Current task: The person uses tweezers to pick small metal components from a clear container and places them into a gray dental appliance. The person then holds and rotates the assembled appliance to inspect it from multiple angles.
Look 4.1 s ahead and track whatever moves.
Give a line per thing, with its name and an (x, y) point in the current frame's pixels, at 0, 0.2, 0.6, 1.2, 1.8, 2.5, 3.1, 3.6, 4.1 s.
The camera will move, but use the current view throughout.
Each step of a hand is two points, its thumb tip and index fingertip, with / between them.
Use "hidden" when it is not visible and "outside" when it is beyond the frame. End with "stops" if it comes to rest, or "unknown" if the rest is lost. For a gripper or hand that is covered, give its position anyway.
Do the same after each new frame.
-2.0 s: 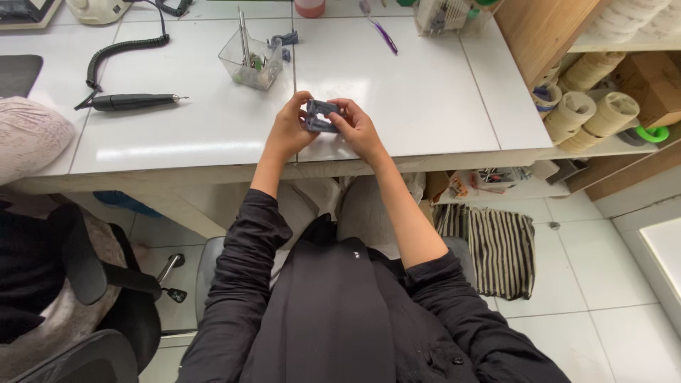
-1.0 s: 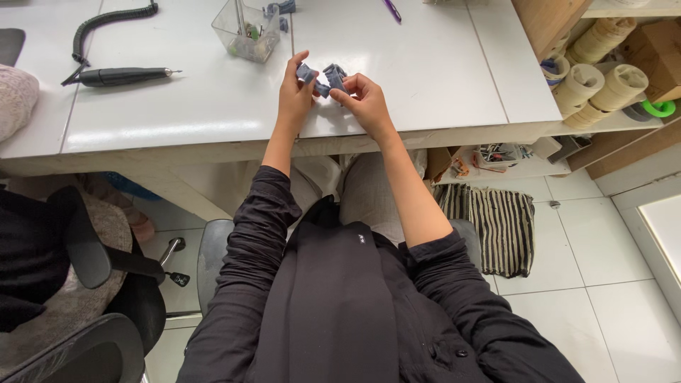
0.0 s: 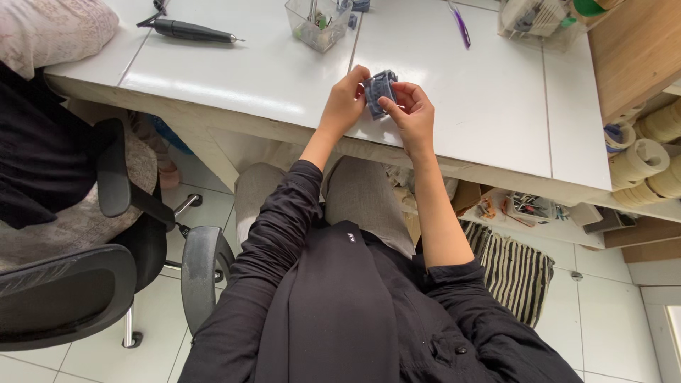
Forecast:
right hand: (381, 100)/(391, 85) (382, 101)/(392, 85) (383, 98)/(391, 84) (389, 92)/(390, 85) (395, 89)/(388, 83) (390, 96)/(392, 88) stops

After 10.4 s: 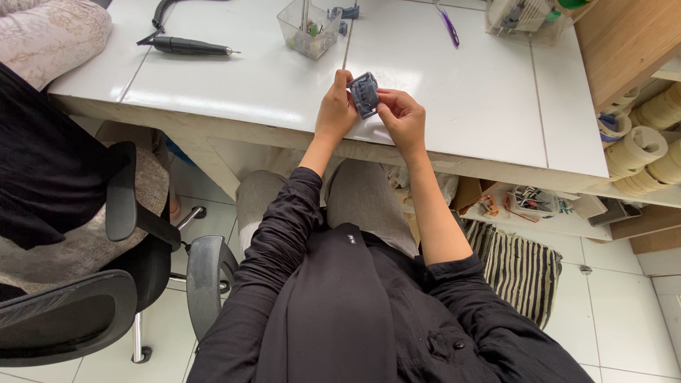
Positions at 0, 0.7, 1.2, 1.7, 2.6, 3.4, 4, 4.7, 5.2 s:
gray dental model: (364, 95) (372, 93) (365, 87) (366, 87) (371, 93) (384, 81) stops
left hand: (350, 93)/(348, 80) (362, 101)/(358, 76) (361, 99)/(355, 74) (365, 101)/(354, 73) (365, 101)/(359, 73) (375, 91)/(364, 88) (375, 91)/(372, 80) stops
right hand: (380, 104)/(377, 95) (379, 110)/(382, 85) (377, 106)/(385, 75) (390, 92)/(385, 82) (379, 109)/(391, 78) (386, 97)/(393, 97) (388, 97)/(393, 92) (406, 90)/(391, 101) (391, 92)/(393, 88)

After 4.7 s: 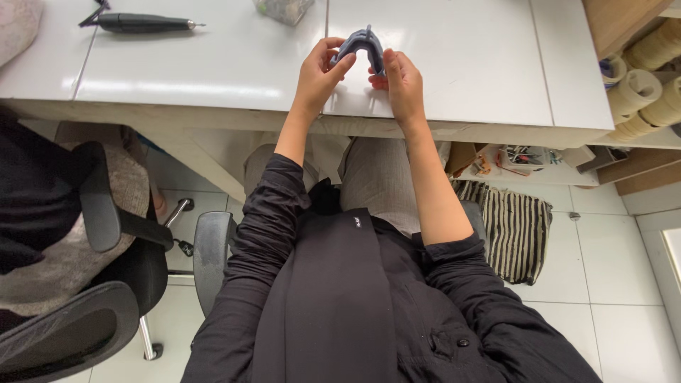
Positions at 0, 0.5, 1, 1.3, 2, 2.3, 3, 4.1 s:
gray dental model: (361, 45) (363, 44) (364, 52) (358, 56) (374, 10) (375, 5) (372, 6) (384, 22)
left hand: (353, 57)/(348, 45) (356, 58)/(347, 47) (358, 67)/(349, 54) (355, 66)/(345, 54) (362, 26)/outside (370, 29)/outside (368, 27)/outside (373, 36)/outside
right hand: (392, 53)/(376, 66) (375, 56)/(377, 51) (371, 61)/(376, 51) (366, 63)/(372, 52) (378, 32)/outside (382, 28)/outside (379, 28)/outside outside/(389, 10)

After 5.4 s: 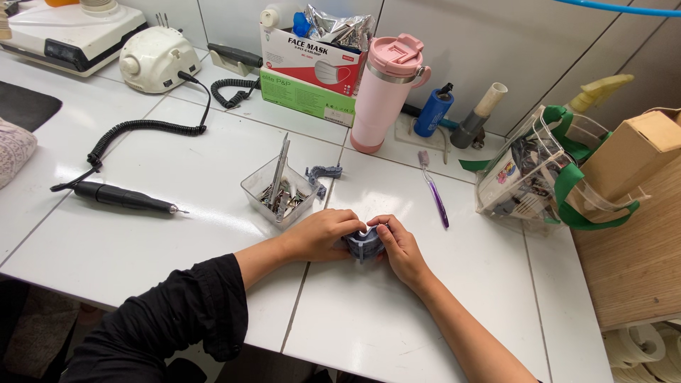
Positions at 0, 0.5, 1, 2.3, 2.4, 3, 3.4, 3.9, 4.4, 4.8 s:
gray dental model: (364, 243) (360, 227) (372, 222) (368, 223) (368, 223) (368, 223) (368, 223) (369, 223) (368, 224) (364, 213)
left hand: (348, 255)/(365, 228) (358, 241)/(364, 210) (360, 239)/(365, 201) (358, 237)/(361, 201) (359, 237)/(362, 201) (359, 236)/(362, 202) (358, 237)/(361, 202) (358, 237)/(361, 202) (358, 237)/(361, 202) (358, 231)/(351, 199)
right hand: (381, 227)/(369, 223) (360, 247)/(372, 210) (368, 236)/(385, 215) (365, 241)/(378, 219) (365, 241)/(378, 219) (364, 242)/(377, 220) (364, 242)/(377, 219) (364, 242)/(376, 220) (363, 243)/(376, 220) (365, 237)/(386, 201)

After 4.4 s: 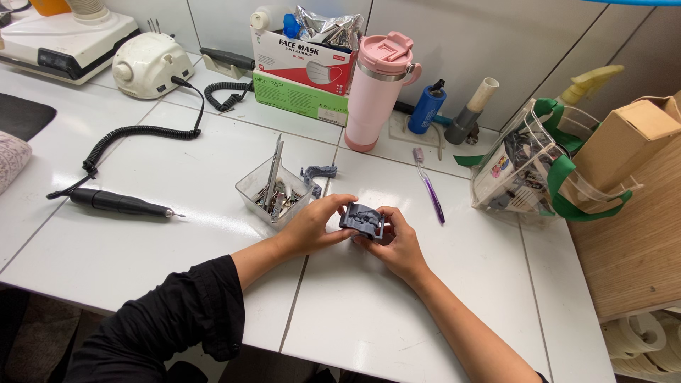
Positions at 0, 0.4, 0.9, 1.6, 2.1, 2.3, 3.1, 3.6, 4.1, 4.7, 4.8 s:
gray dental model: (363, 220) (359, 210) (359, 212) (359, 207) (358, 211) (358, 212) (360, 218) (361, 223) (362, 232) (366, 236) (366, 237)
left hand: (353, 234)/(355, 199) (353, 228)/(345, 196) (352, 229)/(344, 199) (347, 222)/(352, 189) (341, 226)/(352, 193) (340, 225)/(352, 195) (352, 229)/(361, 203) (350, 232)/(360, 208) (363, 253)/(358, 222) (363, 266)/(365, 231) (364, 263)/(368, 228)
right hand: (359, 239)/(371, 217) (361, 234)/(380, 197) (363, 229)/(375, 197) (365, 226)/(377, 198) (363, 229)/(375, 201) (363, 229)/(376, 201) (363, 234)/(373, 203) (352, 236)/(364, 206) (364, 223)/(371, 213) (367, 227)/(373, 209) (368, 227)/(374, 210)

